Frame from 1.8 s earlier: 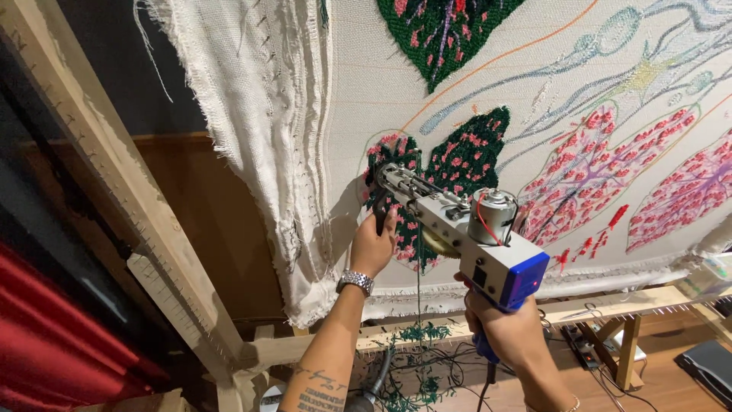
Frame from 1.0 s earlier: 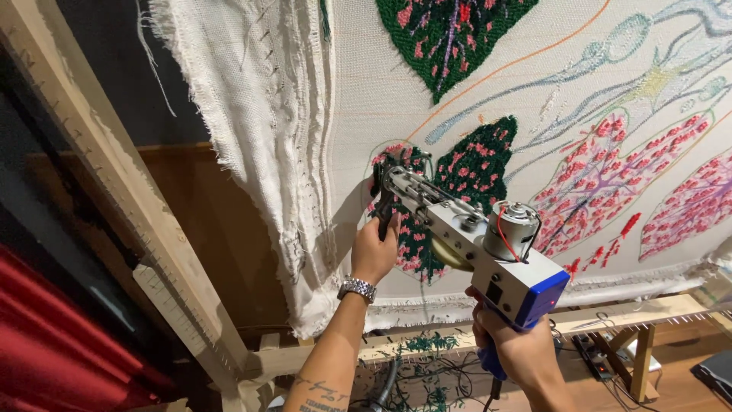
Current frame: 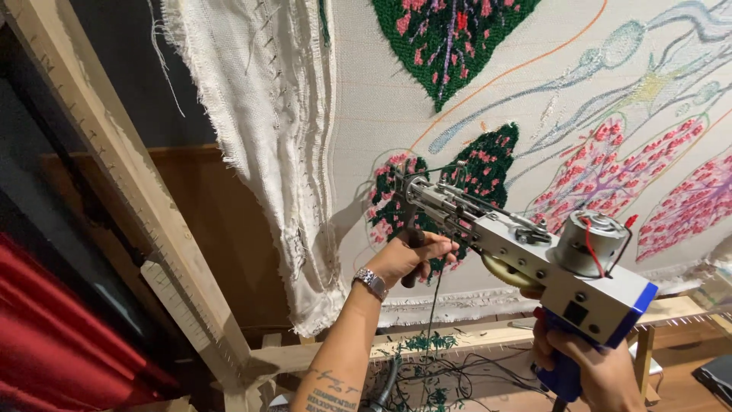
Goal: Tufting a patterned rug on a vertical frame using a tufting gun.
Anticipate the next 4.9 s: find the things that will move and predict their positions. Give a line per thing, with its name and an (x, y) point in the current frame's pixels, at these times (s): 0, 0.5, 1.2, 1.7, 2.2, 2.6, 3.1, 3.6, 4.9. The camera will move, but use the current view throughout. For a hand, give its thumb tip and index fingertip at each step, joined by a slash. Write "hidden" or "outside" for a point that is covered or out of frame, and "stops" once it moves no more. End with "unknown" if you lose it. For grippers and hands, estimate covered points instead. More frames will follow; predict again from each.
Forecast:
silver and blue tufting gun: (526, 257) (536, 258) (506, 245) (481, 232) (479, 234) (485, 237) (501, 261) (492, 250) (510, 248)
left hand: (447, 245)/(454, 248) (448, 257)/(446, 260) (432, 253)/(427, 257) (432, 239)/(423, 243) (424, 232)/(424, 235) (428, 231)/(420, 232) (431, 239)/(419, 247) (428, 233)/(419, 235) (430, 229)/(438, 228)
right hand: (548, 334)/(539, 304) (566, 340)/(549, 310) (527, 317)/(514, 280) (497, 299)/(490, 281) (490, 304)/(483, 290) (494, 309)/(488, 291) (511, 337)/(497, 308) (501, 323)/(492, 302) (523, 323)/(517, 301)

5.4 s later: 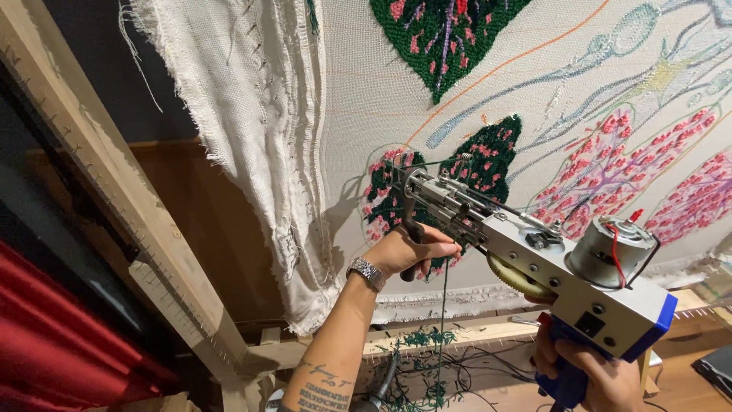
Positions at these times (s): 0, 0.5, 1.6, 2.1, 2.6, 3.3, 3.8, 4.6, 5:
silver and blue tufting gun: (538, 261) (513, 251) (466, 238) (470, 232) (478, 233) (480, 234) (499, 235) (568, 277) (560, 274)
left hand: (453, 247)/(456, 250) (443, 255)/(440, 258) (418, 225)/(416, 224) (420, 222)/(418, 222) (421, 218)/(422, 222) (422, 217)/(424, 217) (429, 220)/(433, 217) (474, 255)/(477, 256) (464, 263)/(471, 261)
right hand: (565, 350)/(553, 316) (535, 330)/(520, 298) (482, 308)/(475, 293) (482, 305)/(478, 293) (484, 304)/(477, 290) (489, 304)/(484, 289) (509, 308)/(497, 277) (585, 352)/(579, 333) (575, 352)/(555, 322)

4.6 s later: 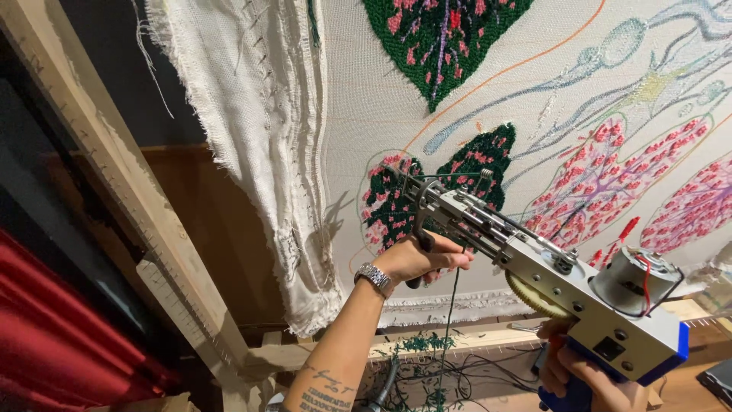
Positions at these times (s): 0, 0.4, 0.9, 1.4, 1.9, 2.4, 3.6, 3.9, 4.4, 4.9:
silver and blue tufting gun: (555, 280) (547, 277) (531, 262) (506, 251) (480, 239) (459, 240) (509, 259) (543, 273) (572, 266) (580, 270)
left hand: (464, 258)/(468, 259) (454, 266)/(462, 265) (447, 267)/(437, 271) (427, 264)/(423, 266) (433, 248)/(430, 246) (417, 235)/(416, 237) (435, 249)/(440, 248) (454, 257)/(456, 257) (385, 188)/(375, 177) (365, 186)/(366, 186)
right hand: (571, 354)/(567, 336) (562, 354)/(544, 325) (548, 336)/(525, 314) (523, 320)/(501, 301) (493, 305)/(482, 289) (470, 305)/(463, 292) (529, 332)/(512, 301) (563, 348)/(550, 313) (587, 356)/(557, 316) (595, 362)/(567, 321)

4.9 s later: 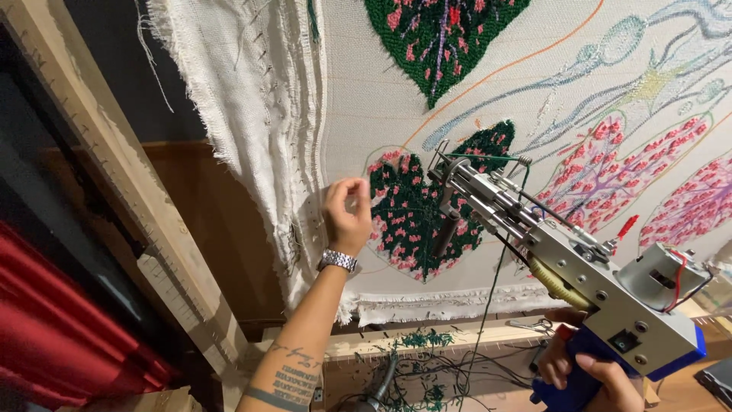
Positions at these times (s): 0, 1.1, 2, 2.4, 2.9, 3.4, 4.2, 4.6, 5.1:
silver and blue tufting gun: (574, 268) (556, 273) (522, 226) (521, 227) (540, 242) (517, 235) (496, 234) (478, 227) (476, 223)
left hand: (362, 184)/(362, 183) (435, 250)/(439, 229) (438, 250)/(438, 245) (441, 253)/(445, 250) (456, 242)/(453, 237) (439, 235)/(437, 234) (434, 229)/(434, 226) (424, 226)/(426, 222) (409, 215)/(408, 213)
right hand: (588, 358)/(561, 318) (576, 362)/(541, 321) (564, 287)/(540, 286) (569, 289)/(539, 280) (559, 310)/(538, 287) (533, 299)/(518, 275) (510, 300)/(504, 279) (490, 301)/(485, 275) (485, 284)/(467, 273)

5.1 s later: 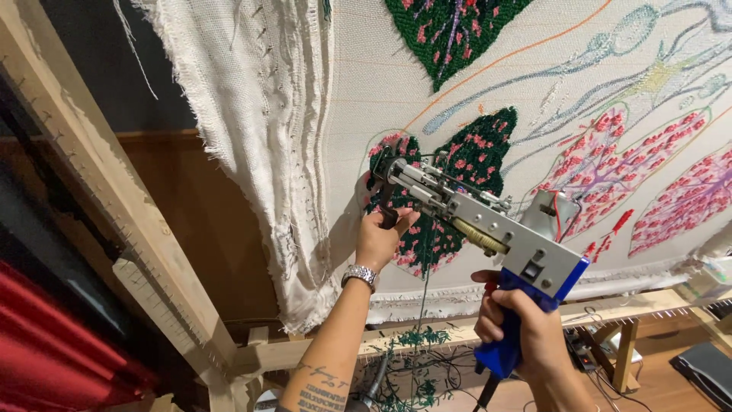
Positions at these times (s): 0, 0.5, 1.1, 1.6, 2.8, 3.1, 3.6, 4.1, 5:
silver and blue tufting gun: (486, 227) (468, 239) (480, 239) (516, 255) (479, 236) (476, 232) (493, 238) (562, 255) (358, 271)
left hand: (412, 216)/(410, 213) (406, 213)/(404, 221) (411, 210)/(406, 220) (436, 232)/(440, 226) (429, 220)/(431, 221) (426, 218)/(427, 216) (430, 221)/(437, 219) (467, 244)/(471, 244) (313, 329)/(323, 322)
right hand: (498, 294)/(477, 281) (481, 307)/(471, 285) (492, 309)/(487, 295) (528, 332)/(521, 302) (494, 309)/(486, 293) (492, 305)/(487, 292) (504, 317)/(499, 281) (591, 340)/(565, 310) (426, 188)/(421, 189)

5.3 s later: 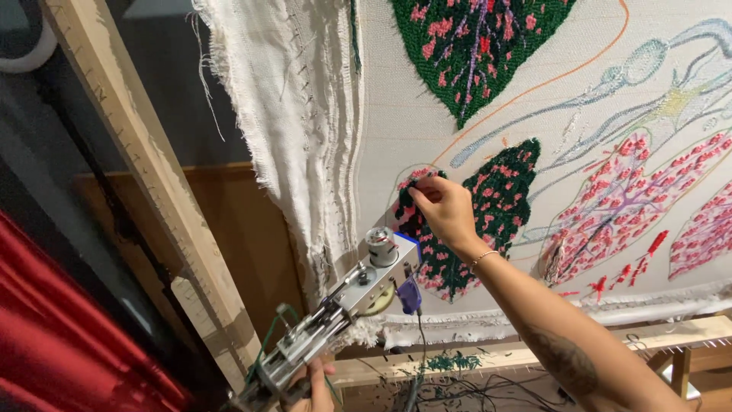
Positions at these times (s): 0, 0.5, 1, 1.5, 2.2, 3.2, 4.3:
silver and blue tufting gun: (355, 296) (360, 311) (366, 320) (372, 326) (377, 316) (525, 293) (569, 310)
left hand: (315, 361)/(315, 350) (306, 373)/(311, 365) (305, 380)/(308, 378) (308, 375)/(315, 378) (320, 368)/(317, 354) (424, 308)/(437, 304) (472, 335)/(466, 337)
right hand: (412, 190)/(416, 186) (428, 199)/(432, 201) (404, 196)/(406, 192) (399, 189)/(401, 190) (454, 238)/(421, 260) (575, 345)/(533, 335) (621, 368)/(584, 355)

